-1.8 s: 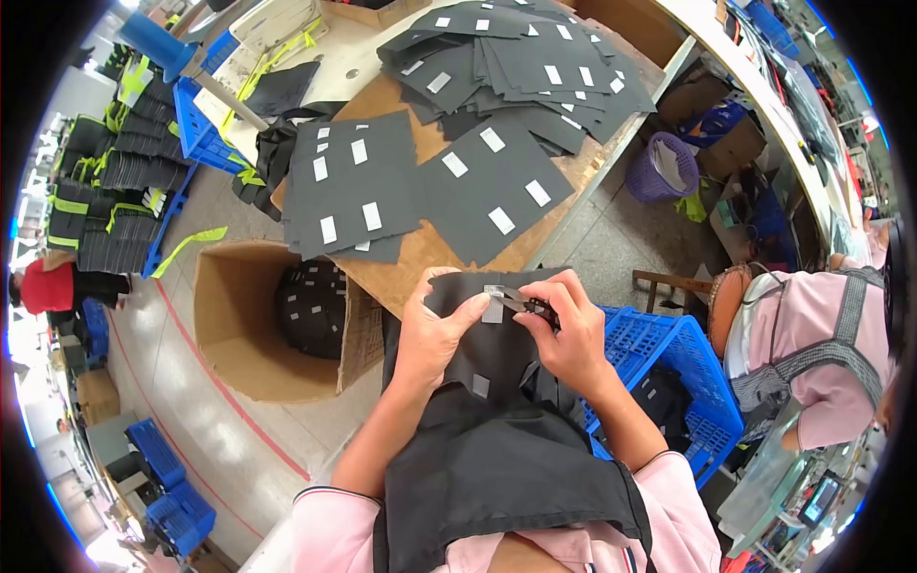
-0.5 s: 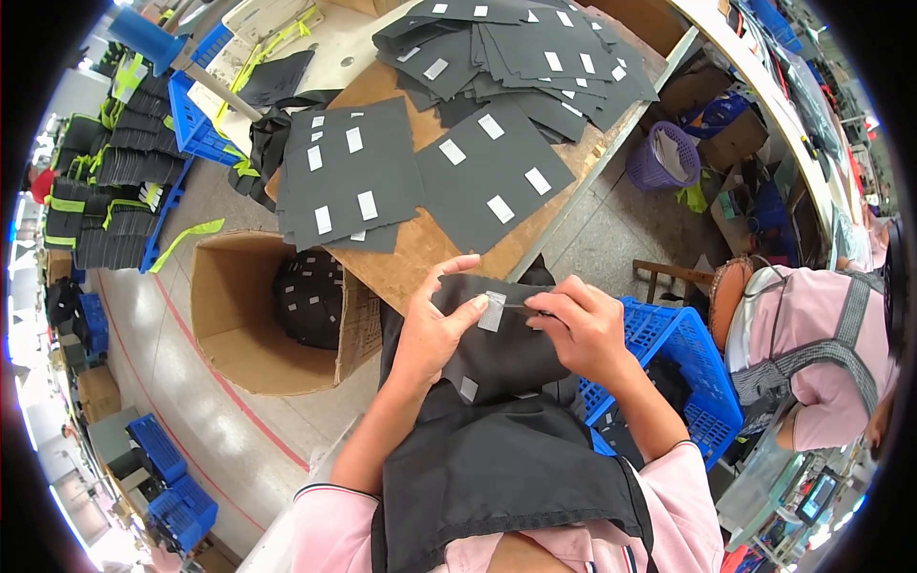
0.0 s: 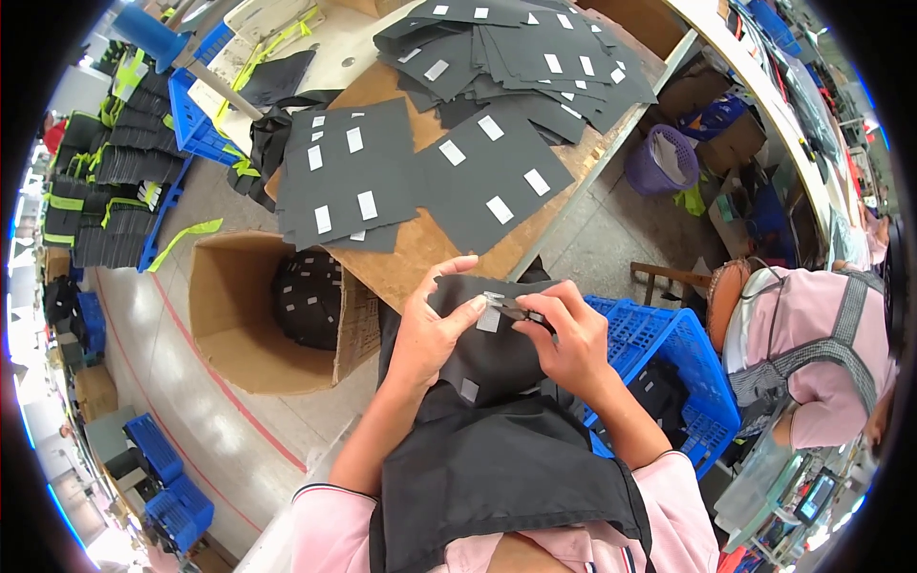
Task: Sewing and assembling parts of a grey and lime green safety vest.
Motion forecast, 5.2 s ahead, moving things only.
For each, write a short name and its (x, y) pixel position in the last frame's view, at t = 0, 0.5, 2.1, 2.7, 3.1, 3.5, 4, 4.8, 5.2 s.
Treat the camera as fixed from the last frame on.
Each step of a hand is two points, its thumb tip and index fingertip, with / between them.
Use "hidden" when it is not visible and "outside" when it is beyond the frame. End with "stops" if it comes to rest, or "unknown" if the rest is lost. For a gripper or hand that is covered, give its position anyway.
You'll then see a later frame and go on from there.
thread snips with orange cord: (516, 308) (574, 290) (542, 315) (565, 286) (521, 295) (506, 295) (530, 291) (512, 306) (563, 244)
grey fabric panel with velcro tabs: (491, 338) (500, 334) (507, 342) (477, 260) (464, 358) (465, 349) (468, 351) (468, 336) (419, 272)
left hand: (482, 303)/(474, 263) (476, 297)/(478, 268) (489, 313)/(494, 283) (385, 287)/(377, 250) (509, 339)/(499, 267) (498, 316)/(490, 285) (473, 317)/(471, 295) (472, 299)/(459, 289) (402, 230)/(386, 209)
right hand: (523, 319)/(529, 302) (549, 296)/(563, 268) (548, 327)/(546, 304) (539, 283)/(534, 281) (509, 305)/(521, 289) (507, 307)/(511, 280) (518, 302)/(517, 283) (515, 319)/(518, 296) (549, 255)/(562, 229)

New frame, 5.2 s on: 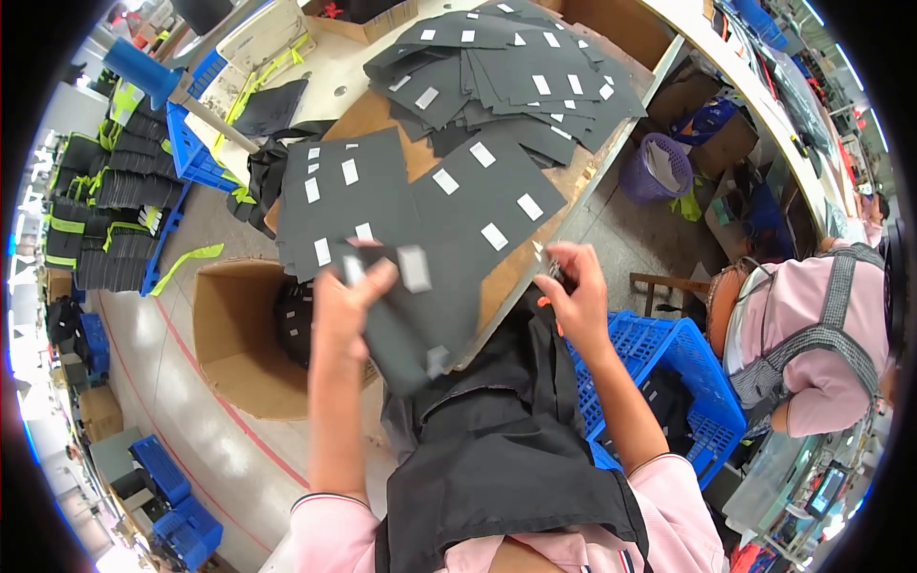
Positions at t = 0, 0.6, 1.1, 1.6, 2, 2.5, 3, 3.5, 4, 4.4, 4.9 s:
thread snips with orange cord: (552, 266) (561, 215) (620, 338) (515, 311) (515, 317) (524, 329) (547, 325) (536, 335) (535, 334) (541, 315) (532, 307)
grey fabric panel with velcro tabs: (411, 308) (340, 201) (333, 210) stops
grey fabric panel with velcro tabs: (484, 198) (475, 212) (532, 338) (464, 357) (458, 364) (455, 370) (474, 368) (480, 367) (466, 347) (449, 312) (461, 353)
left hand: (392, 266)/(376, 245) (365, 229)/(325, 196) (448, 296)/(484, 278) (457, 312)/(461, 298) (461, 323)/(464, 292) (460, 329)/(463, 301) (462, 319)/(465, 304) (472, 339)/(469, 323) (458, 325)/(455, 309) (387, 313)/(383, 285) (475, 328)/(471, 314)
right hand: (539, 278)/(550, 252) (537, 217)/(547, 215) (597, 357)/(571, 329) (506, 318)/(517, 291) (514, 327)/(520, 302) (518, 336)/(522, 317) (530, 340)/(533, 317) (527, 348)/(534, 321) (528, 342)/(531, 325) (515, 320)/(522, 332) (509, 313)/(525, 284)

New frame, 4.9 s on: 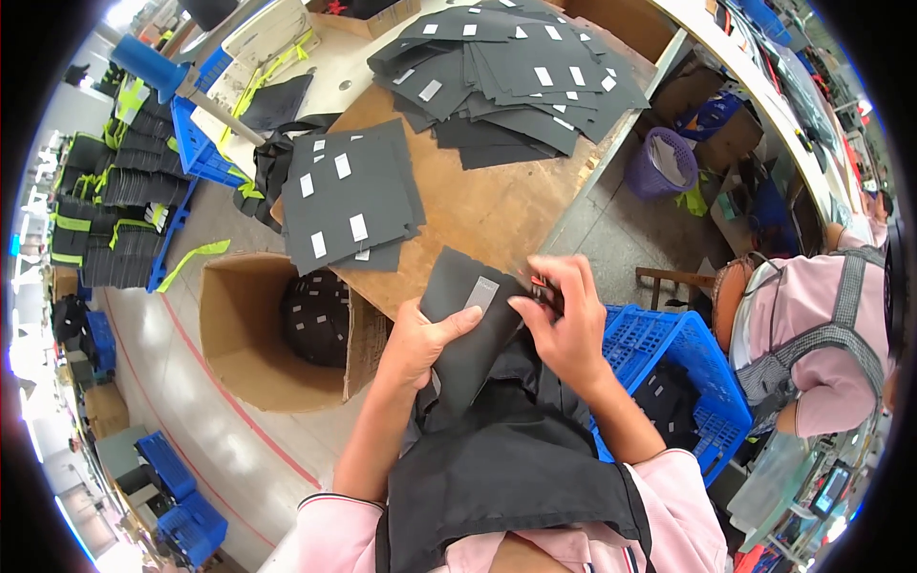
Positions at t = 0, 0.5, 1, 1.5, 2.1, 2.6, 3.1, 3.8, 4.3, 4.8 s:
thread snips with orange cord: (542, 291) (534, 305) (530, 287) (514, 313) (523, 292) (560, 213) (548, 85) (524, 139) (416, 211) (407, 282)
grey fabric panel with velcro tabs: (470, 327) (471, 329) (485, 345) (481, 337) (469, 319) (354, 188) (367, 180) (364, 180) (365, 177) (379, 175)
left hand: (484, 311)/(480, 298) (482, 315)/(478, 304) (480, 320)/(479, 300) (483, 320)/(462, 287) (452, 280)/(450, 265) (307, 177)/(279, 172) (362, 225)/(340, 199) (323, 216)/(290, 227) (346, 211)/(304, 218) (353, 213)/(315, 218)
right hand: (518, 297)/(535, 267) (528, 311)/(539, 290) (503, 294)/(513, 284) (516, 325)/(520, 302) (513, 298)/(518, 280) (537, 207)/(535, 207) (533, 86)/(541, 54) (529, 146)/(516, 108) (426, 216)/(409, 189) (419, 285)/(385, 269)

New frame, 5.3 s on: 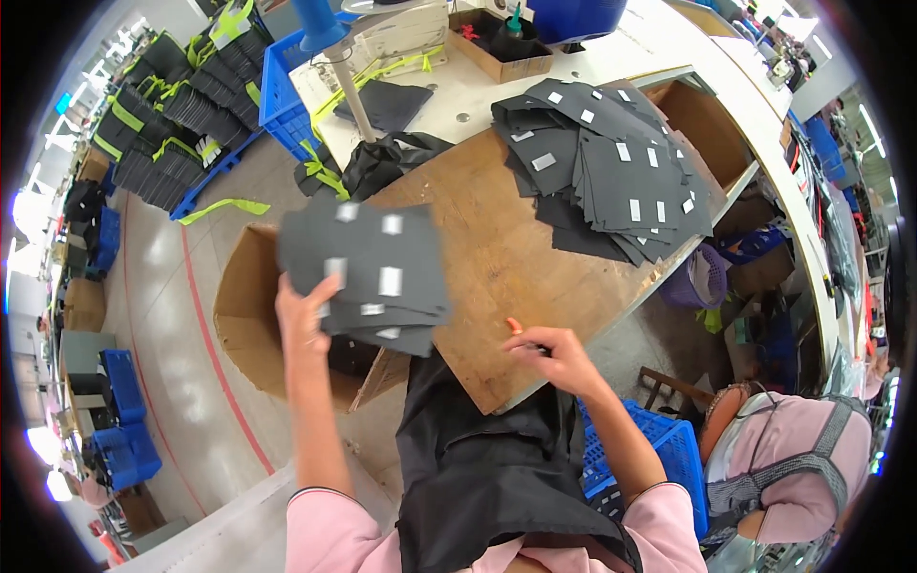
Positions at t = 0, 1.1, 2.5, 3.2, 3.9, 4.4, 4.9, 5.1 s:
thread snips with orange cord: (530, 348) (600, 220) (570, 353) (557, 381) (568, 386) (559, 389) (580, 375) (578, 379)
grey fabric panel with velcro tabs: (633, 180) (612, 169) (543, 390) (531, 407) (529, 406) (527, 406) (532, 409) (544, 408)
left hand: (339, 282)/(311, 257) (557, 214)/(560, 175) (536, 376)/(532, 345) (533, 383)/(530, 367) (528, 380)/(528, 368) (528, 384)/(528, 373) (520, 380)/(525, 365) (534, 375)/(535, 358)
right hand: (515, 354)/(507, 351) (597, 227)/(617, 206) (550, 358)/(561, 352) (556, 393)/(568, 374) (563, 400)/(575, 371) (561, 401)/(568, 384) (567, 390)/(572, 372) (552, 395)/(561, 381)

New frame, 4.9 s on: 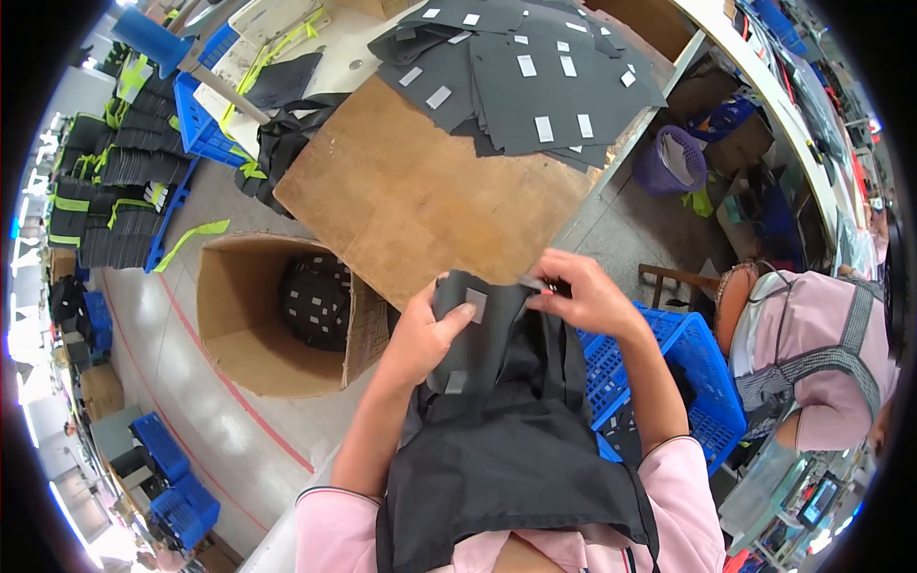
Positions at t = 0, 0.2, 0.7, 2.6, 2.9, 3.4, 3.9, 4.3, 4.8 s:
thread snips with orange cord: (542, 285) (540, 290) (510, 302) (516, 297) (534, 295) (518, 285) (549, 246) (557, 154) (598, 159)
grey fabric panel with velcro tabs: (480, 337) (489, 333) (488, 332) (466, 324) (468, 329) (485, 338) (451, 288) (381, 179) (366, 174)
grey fabric panel with velcro tabs: (545, 95) (545, 95) (545, 95) (545, 95) (545, 95) (545, 95) (545, 95) (548, 95) (547, 114)
left hand: (471, 306)/(475, 288) (477, 297)/(481, 277) (480, 297)/(474, 270) (486, 304)/(479, 287) (485, 307)/(480, 291) (470, 297)/(470, 279) (421, 260)/(403, 238) (371, 213)/(348, 174) (502, 206)/(493, 166)
right hand: (532, 305)/(531, 283) (513, 314)/(522, 297) (523, 313)/(523, 289) (515, 308)/(523, 281) (525, 306)/(538, 264) (503, 299)/(513, 281) (530, 250)/(542, 226) (559, 160)/(563, 129) (590, 153)/(612, 134)

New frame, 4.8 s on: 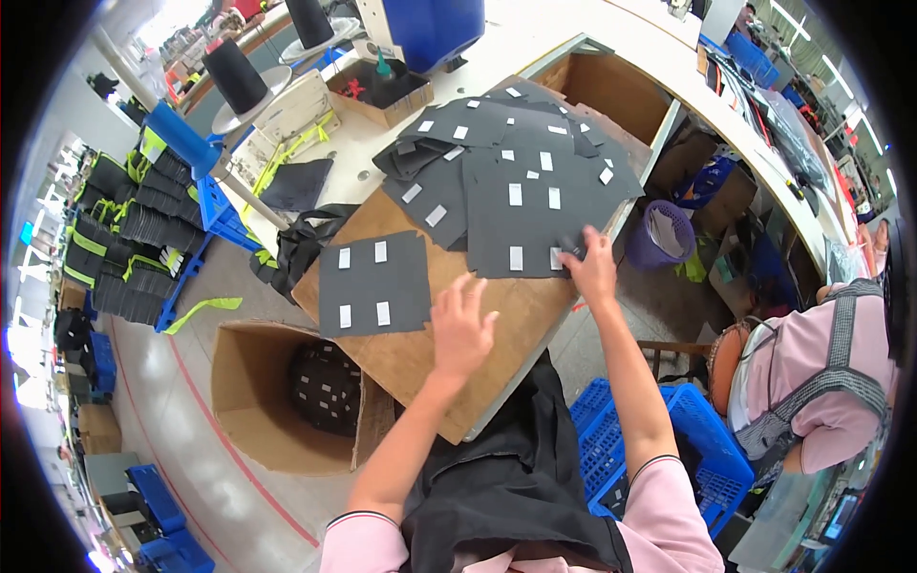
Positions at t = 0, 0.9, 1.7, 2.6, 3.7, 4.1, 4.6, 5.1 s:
thread snips with orange cord: (576, 258) (519, 389) (498, 417) (507, 422) (516, 419) (507, 421) (506, 420) (528, 408)
grey fabric panel with velcro tabs: (527, 222) (469, 382) (456, 460) (454, 471) stops
left hand: (489, 314)/(479, 281) (464, 361)/(466, 345) (473, 426)/(472, 407) (473, 446)/(487, 431) (493, 446)/(490, 433) (491, 447)/(490, 434) (494, 448)/(491, 433) (495, 437)/(490, 421)
right hand: (568, 253)/(587, 232) (509, 387)/(496, 363) (504, 427)/(499, 404) (532, 422)/(509, 411) (543, 421)/(520, 408) (545, 417)/(521, 412) (539, 416)/(522, 410) (526, 425)/(519, 398)

